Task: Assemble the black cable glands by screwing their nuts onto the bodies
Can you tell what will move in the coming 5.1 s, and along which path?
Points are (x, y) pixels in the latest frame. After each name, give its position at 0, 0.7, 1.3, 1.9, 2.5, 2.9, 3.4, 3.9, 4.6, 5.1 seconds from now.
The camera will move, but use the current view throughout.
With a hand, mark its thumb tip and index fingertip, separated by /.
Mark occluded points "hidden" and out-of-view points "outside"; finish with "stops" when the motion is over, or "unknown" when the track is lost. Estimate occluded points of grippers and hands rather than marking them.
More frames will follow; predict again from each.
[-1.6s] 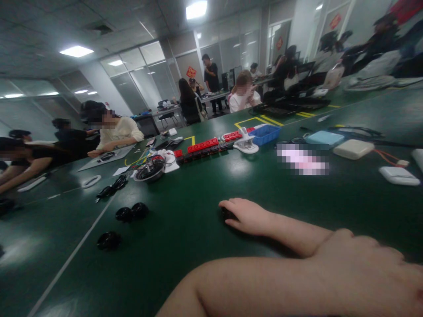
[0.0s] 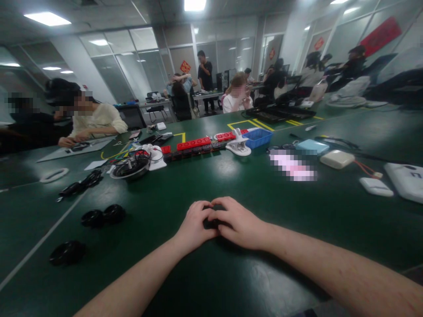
right hand: (222, 226)/(208, 222) (219, 218)/(220, 224) (215, 224)/(222, 216) (214, 228)/(218, 215) (214, 229)/(216, 215) (215, 228)/(213, 213) (220, 223)/(211, 214) (218, 224)/(210, 213) (216, 227)/(209, 217) (218, 218)/(221, 221)

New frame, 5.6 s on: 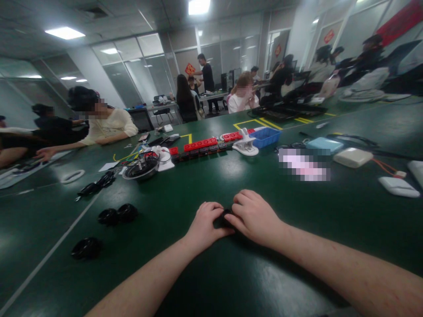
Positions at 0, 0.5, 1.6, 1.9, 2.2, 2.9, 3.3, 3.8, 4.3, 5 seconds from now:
right hand: (226, 216)/(234, 216) (224, 227)/(228, 217) (223, 234)/(228, 235) (227, 221)/(230, 226) (225, 219)/(234, 218) (224, 228)/(231, 216) (226, 222)/(231, 216) (227, 224)/(226, 216) (228, 223)/(225, 216) (222, 232)/(224, 230)

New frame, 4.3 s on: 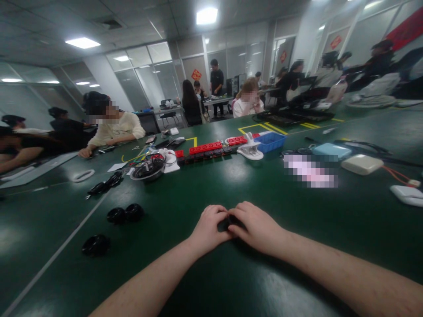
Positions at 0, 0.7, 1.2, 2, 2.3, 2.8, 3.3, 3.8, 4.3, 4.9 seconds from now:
right hand: (232, 226)/(229, 220) (227, 235)/(228, 233) (231, 222)/(232, 228) (230, 225)/(235, 214) (229, 231)/(232, 216) (232, 226)/(231, 220) (232, 226)/(232, 220) (234, 226)/(230, 220) (235, 225)/(230, 221) (231, 231)/(227, 230)

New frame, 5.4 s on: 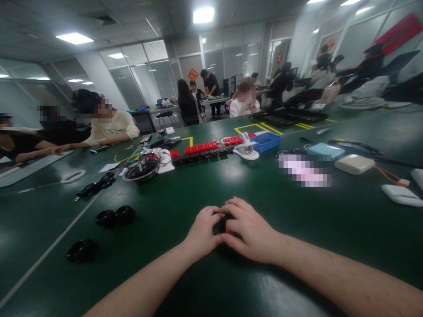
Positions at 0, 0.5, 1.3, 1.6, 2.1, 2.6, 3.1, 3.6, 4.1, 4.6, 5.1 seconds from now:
left hand: (225, 232)/(228, 224) (226, 228)/(226, 221) (230, 234)/(229, 224) (232, 237)/(231, 225) (226, 235)/(230, 224) (227, 235)/(228, 229) (224, 233)/(230, 224) (231, 235)/(230, 224) stops
right hand: (224, 236)/(227, 238) (227, 223)/(229, 227) (229, 221)/(230, 218) (225, 221)/(228, 224) (231, 232)/(223, 225) (227, 229)/(228, 237) (228, 229)/(227, 233) (225, 222)/(232, 218) (227, 226)/(233, 220) (226, 231)/(229, 221) (227, 232)/(226, 223)

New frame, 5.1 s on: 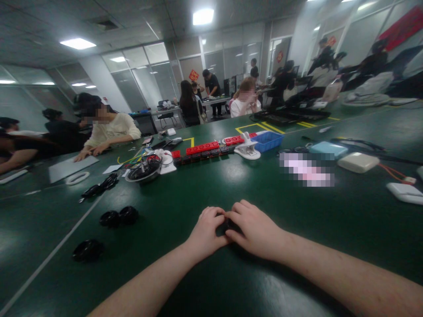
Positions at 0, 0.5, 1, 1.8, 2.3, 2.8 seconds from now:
right hand: (229, 231)/(227, 222) (233, 230)/(226, 225) (228, 236)/(222, 226) (227, 242)/(231, 242) (227, 239)/(233, 243) (230, 230)/(233, 235)

